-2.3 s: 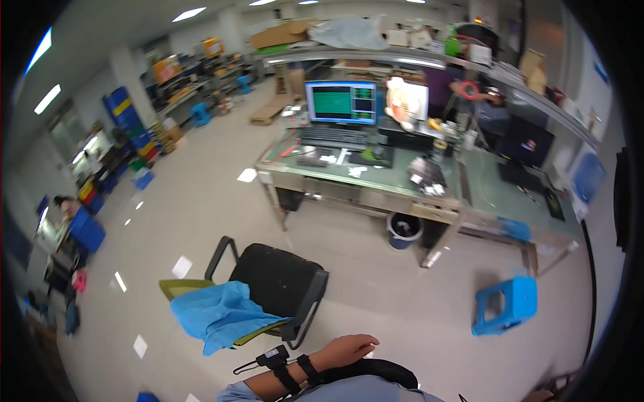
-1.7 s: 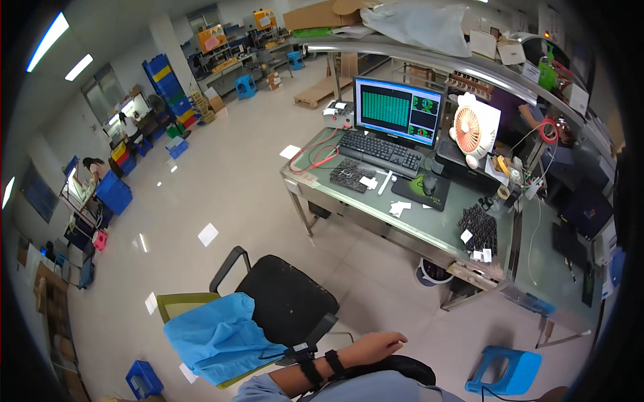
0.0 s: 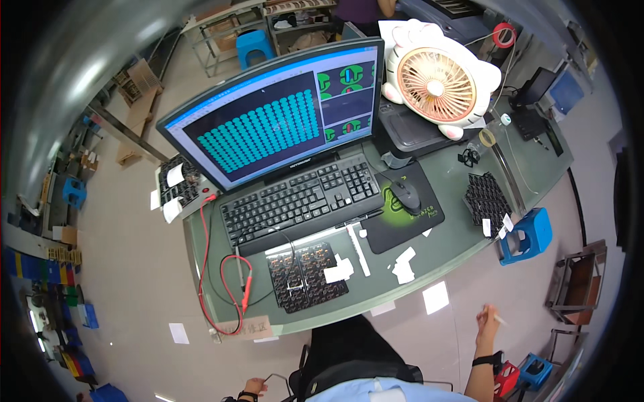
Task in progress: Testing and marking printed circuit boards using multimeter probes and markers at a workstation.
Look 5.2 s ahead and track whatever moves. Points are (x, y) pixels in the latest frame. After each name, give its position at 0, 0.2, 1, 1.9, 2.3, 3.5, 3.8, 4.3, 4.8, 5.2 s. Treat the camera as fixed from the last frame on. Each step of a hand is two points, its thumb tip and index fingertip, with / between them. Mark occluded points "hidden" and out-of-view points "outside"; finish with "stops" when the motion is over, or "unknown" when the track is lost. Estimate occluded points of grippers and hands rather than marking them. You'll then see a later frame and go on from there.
red and grey multimeter probes: (245, 284) (245, 284) (245, 284) (245, 284) (245, 284) (179, 315) (237, 269) (252, 269) (284, 254) (291, 264)
white pen-shaped knife with yellow tip: (497, 318) (482, 330) (424, 367) (450, 285) (412, 305) (405, 196) (395, 216) (347, 294) (406, 206) (411, 199)
black office chair with green backrest: (347, 384) (347, 384) (363, 376) (353, 330) stops
left hand: (261, 381)/(263, 382) (256, 388)/(253, 390) (278, 401)/outside (271, 353)/(273, 358) (254, 352)/(259, 352) (166, 296)/(172, 295) (217, 261)/(238, 268) (247, 258)/(264, 265) (285, 246)/(295, 252) (307, 261)/(309, 263)
right hand: (490, 304)/(486, 303) (456, 340)/(456, 336) (427, 366)/(426, 368) (446, 280)/(443, 283) (401, 289)/(404, 286) (396, 184)/(399, 174) (380, 207)/(382, 196) (337, 295)/(344, 285) (392, 195)/(397, 189) (399, 192)/(406, 178)

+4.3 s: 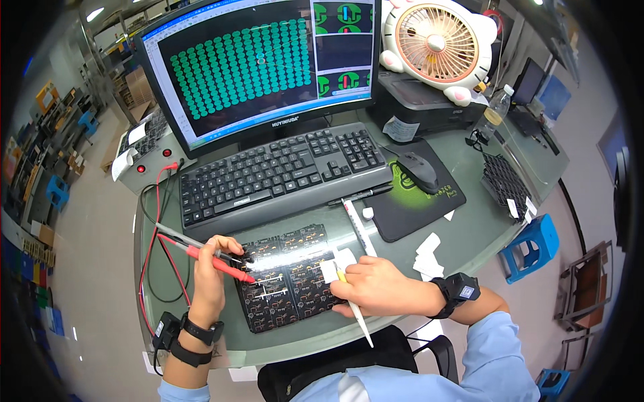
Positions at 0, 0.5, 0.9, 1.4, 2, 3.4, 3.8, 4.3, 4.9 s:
red and grey multimeter probes: (216, 259) (262, 233) (272, 248) (280, 257) (280, 245) (286, 244) stops
white pen-shaped knife with yellow tip: (354, 306) (428, 176) (429, 181) (426, 182) (408, 179) (416, 181) stops
left hand: (210, 239)/(233, 254) (263, 216)/(278, 230) (295, 247)/(298, 254) (307, 266)/(302, 260) (301, 250)/(297, 245) (310, 252)/(308, 247) stops
right hand: (339, 308)/(350, 291) (409, 163)/(416, 156) (414, 174)/(421, 157) (411, 176)/(417, 156) (399, 176)/(406, 157) (407, 181)/(408, 166) stops

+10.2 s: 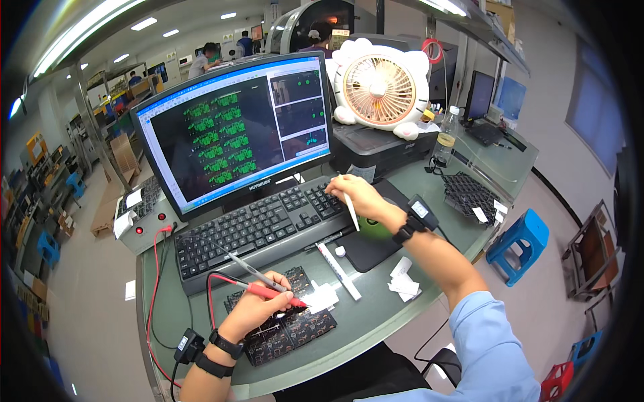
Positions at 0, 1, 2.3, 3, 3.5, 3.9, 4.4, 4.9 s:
red and grey multimeter probes: (272, 290) (270, 288) (270, 287) (268, 288) (269, 289) (263, 285) (225, 278) (234, 290)
white pen-shaped knife with yellow tip: (351, 209) (335, 197) (405, 162) (408, 139) (405, 140) (376, 190) (328, 280) (330, 274)
left hand: (292, 294)/(288, 290) (293, 295)/(289, 290) (292, 291)/(289, 288) (288, 292)/(285, 289) (289, 292)/(286, 289) (280, 286)/(281, 284) (220, 267)/(238, 269) (235, 273)/(259, 282)
right hand: (333, 193)/(330, 191) (324, 185)/(326, 184) (400, 150)/(406, 140) (401, 135)/(414, 125) (396, 137)/(412, 126) (361, 168)/(360, 169) (304, 282)/(301, 273) (309, 279)/(303, 266)

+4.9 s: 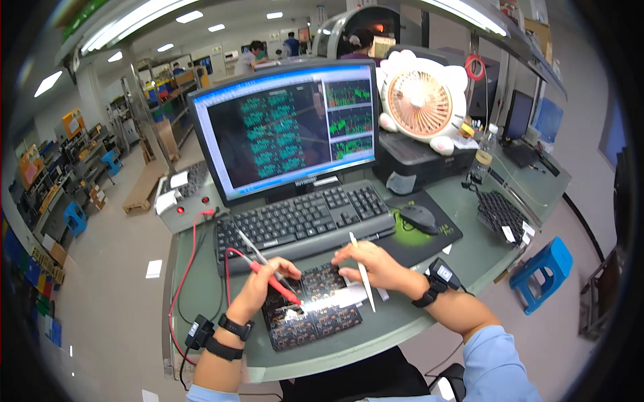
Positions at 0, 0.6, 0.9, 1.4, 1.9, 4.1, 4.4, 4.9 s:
red and grey multimeter probes: (270, 275) (280, 287) (279, 284) (272, 286) (279, 297) (281, 296) (281, 295) (279, 291)
black circuit board panel with white labels: (310, 307) (322, 317) stops
left hand: (274, 260)/(294, 272) (287, 272)/(301, 291) (285, 270)/(299, 290) (279, 273)/(294, 292) (290, 288)/(298, 307) (289, 280)/(295, 306) (290, 281)/(294, 307) (281, 272)/(292, 299)
right hand: (343, 275)/(338, 262) (345, 294)/(339, 267) (343, 285)/(341, 268) (345, 271)/(346, 259) (346, 278)/(347, 266) (348, 285)/(346, 272) stops

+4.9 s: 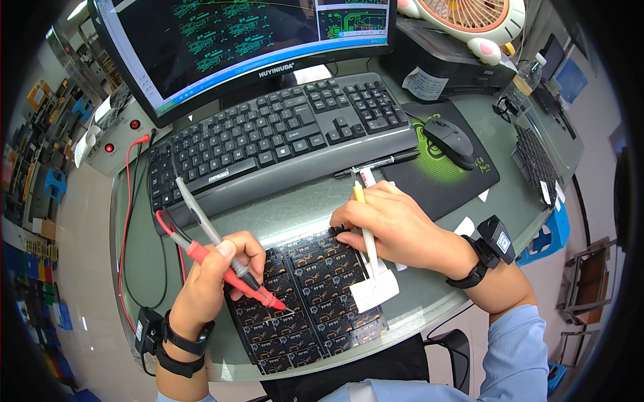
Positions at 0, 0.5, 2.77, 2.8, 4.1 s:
left hand: (230, 239)/(256, 273) (253, 253)/(266, 270) (278, 284)/(272, 273) stops

